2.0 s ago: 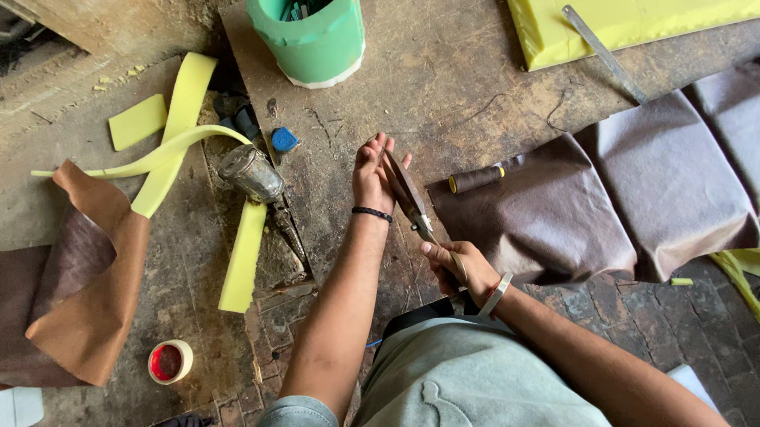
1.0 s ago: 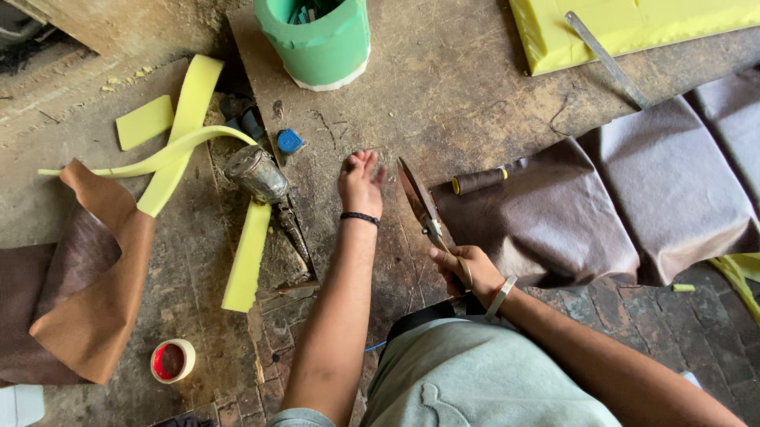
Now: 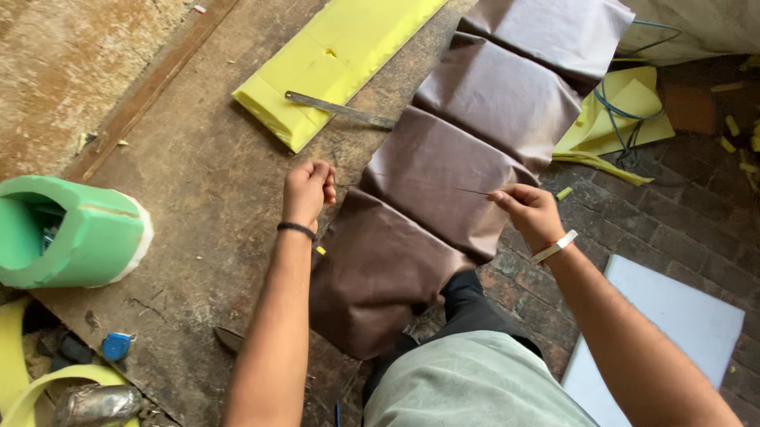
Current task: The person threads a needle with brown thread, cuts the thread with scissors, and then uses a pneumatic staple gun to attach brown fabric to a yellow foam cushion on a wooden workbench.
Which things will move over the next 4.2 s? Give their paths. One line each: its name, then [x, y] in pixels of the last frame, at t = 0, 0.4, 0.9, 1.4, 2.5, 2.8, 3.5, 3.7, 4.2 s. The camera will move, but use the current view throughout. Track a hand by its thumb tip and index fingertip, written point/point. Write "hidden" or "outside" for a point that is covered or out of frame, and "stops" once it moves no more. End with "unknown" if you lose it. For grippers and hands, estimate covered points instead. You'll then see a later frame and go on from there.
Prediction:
spool of brown thread: [318, 250] hidden hidden hidden [285, 289] [214, 340] [189, 271] stops
length of brown thread: [433, 186] [447, 166] [433, 185] [435, 180] hidden hidden hidden hidden hidden
length of brown thread: hidden hidden hidden hidden hidden hidden hidden [283, 267] [315, 215]
left hand: [327, 161]/[335, 172] [382, 121]/[379, 125] [377, 145]/[369, 147] [375, 139]/[370, 145] [317, 342]/[304, 336] [333, 276]/[323, 263] [290, 301]/[298, 295] [276, 279]/[277, 273] [281, 250]/[280, 242]
right hand: [497, 196]/[491, 196] [514, 198]/[516, 204] [496, 226]/[499, 234] [497, 218]/[499, 226] [334, 266]/[323, 247] [303, 256]/[306, 259] [315, 214]/[313, 198] [294, 268]/[287, 269] [358, 190]/[353, 184]

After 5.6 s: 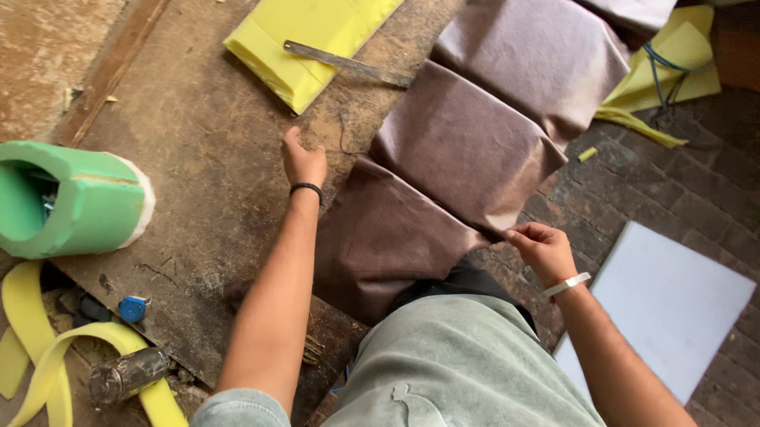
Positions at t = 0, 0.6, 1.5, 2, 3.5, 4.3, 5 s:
length of brown thread: hidden hidden hidden [279, 122] hidden [200, 270] [221, 267]
left hand: [319, 140]/[294, 120] [220, 240]/[178, 208] [174, 340]/[165, 332] [253, 173]/[271, 174] [260, 185]/[267, 188] outside [184, 268]/[192, 261]
right hand: [507, 230]/[504, 232] [365, 109]/[359, 101] [341, 27]/[342, 18] [298, 53]/[300, 51] [317, 123]/[282, 84] [279, 142]/[289, 148] [224, 266]/[215, 269]

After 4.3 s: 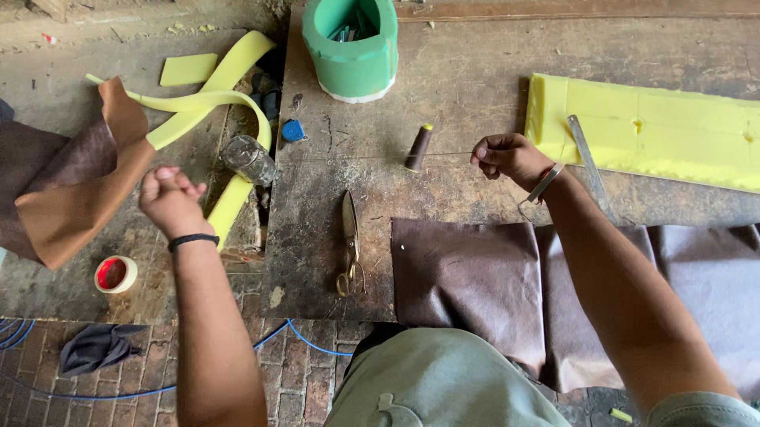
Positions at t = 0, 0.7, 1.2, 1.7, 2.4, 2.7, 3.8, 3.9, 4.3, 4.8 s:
large metal scissors: [350, 243] [350, 243] [350, 243] [350, 243] [350, 243] [350, 243] [340, 238] [341, 240] [358, 243] [364, 260]
length of brown thread: [344, 158] [373, 173] [355, 170] [339, 177] [478, 137] [512, 132] [416, 177] [423, 175] [433, 166] [379, 169]
left hand: [167, 169]/[180, 174] [354, 148]/[363, 149] [189, 171]/[199, 175] [174, 191]/[184, 193] [453, 159]/[461, 164] [403, 150]/[406, 163] [307, 194]/[319, 196] [306, 193]/[317, 194] [307, 178]/[311, 187] [317, 169]/[326, 172]
right hand: [478, 152]/[477, 162] [381, 176]/[371, 170] [489, 163]/[482, 169] [482, 168]/[482, 168] [503, 117]/[506, 118] [628, 114]/[632, 119] [355, 285]/[359, 253] [357, 284]/[361, 260] [382, 281]/[385, 266] [390, 301]/[404, 314]

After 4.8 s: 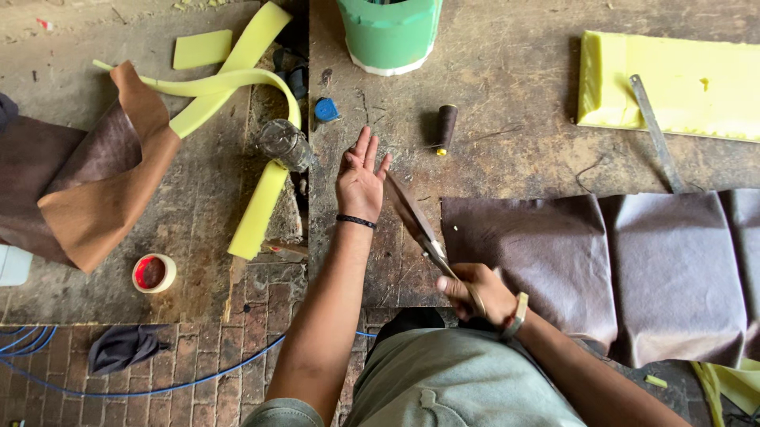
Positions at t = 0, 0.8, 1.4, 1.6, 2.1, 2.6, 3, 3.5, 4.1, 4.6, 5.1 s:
large metal scissors: [429, 244] [418, 235] [383, 221] stops
length of brown thread: [416, 147] [468, 183] [515, 215] [605, 249] [722, 281] [712, 260] [688, 271] [690, 276] [662, 241] hidden hidden
left hand: [350, 151]/[360, 153] [339, 149]/[351, 158] [489, 178]/[488, 193] [535, 166]/[543, 180] [711, 150]/[714, 166] [716, 161]/[715, 172] [685, 181]/[679, 188] [684, 165]/[679, 172] [652, 172]/[637, 138] [695, 247]/[688, 222] outside/[759, 226]
right hand: [439, 284]/[450, 296] [422, 265]/[439, 273] [547, 245]/[536, 245] [645, 307]/[639, 299] [757, 383]/[759, 369] [736, 344]/[733, 329] [711, 365]/[708, 350] [706, 375]/[706, 368] [740, 389]/[740, 385] outside outside

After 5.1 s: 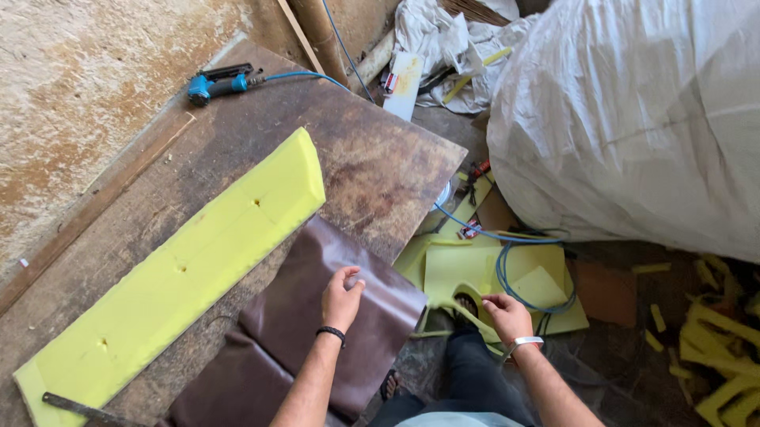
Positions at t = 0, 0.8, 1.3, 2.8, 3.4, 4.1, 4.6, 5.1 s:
brown leather-covered cushion panel: [303, 332] [303, 332] [303, 332] [303, 332] [303, 332] [239, 397] [199, 331] [208, 367]
blue pneumatic staple gun: [221, 83] [221, 83] [221, 83] [501, 224] [408, 321] [412, 349] [383, 292] [348, 253]
left hand: [360, 281]/[354, 268] [361, 247]/[301, 225] [381, 254]/[321, 235] [348, 214]/[313, 211] outside [268, 418]/[249, 393] [240, 376]/[207, 342] outside/[250, 408]
right hand: [482, 300]/[482, 295] [388, 167]/[383, 162] [276, 150]/[247, 119] [510, 259]/[514, 253] [431, 337]/[438, 331] [433, 367]/[445, 354] [412, 312]/[406, 287] [362, 265]/[345, 251]

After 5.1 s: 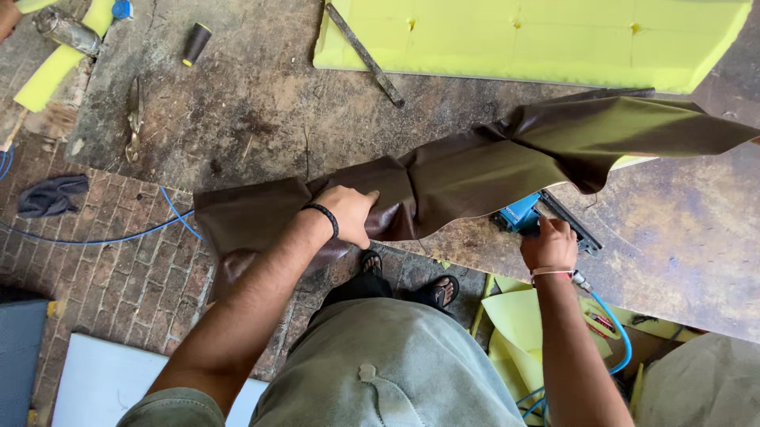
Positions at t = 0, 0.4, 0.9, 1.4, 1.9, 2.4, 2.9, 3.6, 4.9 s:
brown leather-covered cushion panel: [445, 178] [444, 163] [444, 155] [460, 156] [459, 147] [455, 146] [465, 146] [475, 161] [458, 140]
blue pneumatic staple gun: [540, 219] [542, 226] [542, 226] [542, 226] [542, 226] [542, 226] [542, 226] [542, 226] [546, 235]
left hand: [360, 243]/[371, 196] [365, 246]/[393, 186] [423, 208]/[434, 199] [443, 209]/[445, 207] [440, 207]/[440, 204] [436, 209]/[437, 204] [430, 187]/[443, 182] [446, 221]/[449, 216] [409, 175]/[424, 131]
right hand: [526, 234]/[534, 212] [433, 214]/[441, 209] [457, 213]/[471, 207] [465, 215]/[459, 223] [456, 211]/[445, 223] [457, 222]/[446, 221] [444, 222]/[438, 247] [443, 230]/[444, 260] [500, 250]/[546, 224]

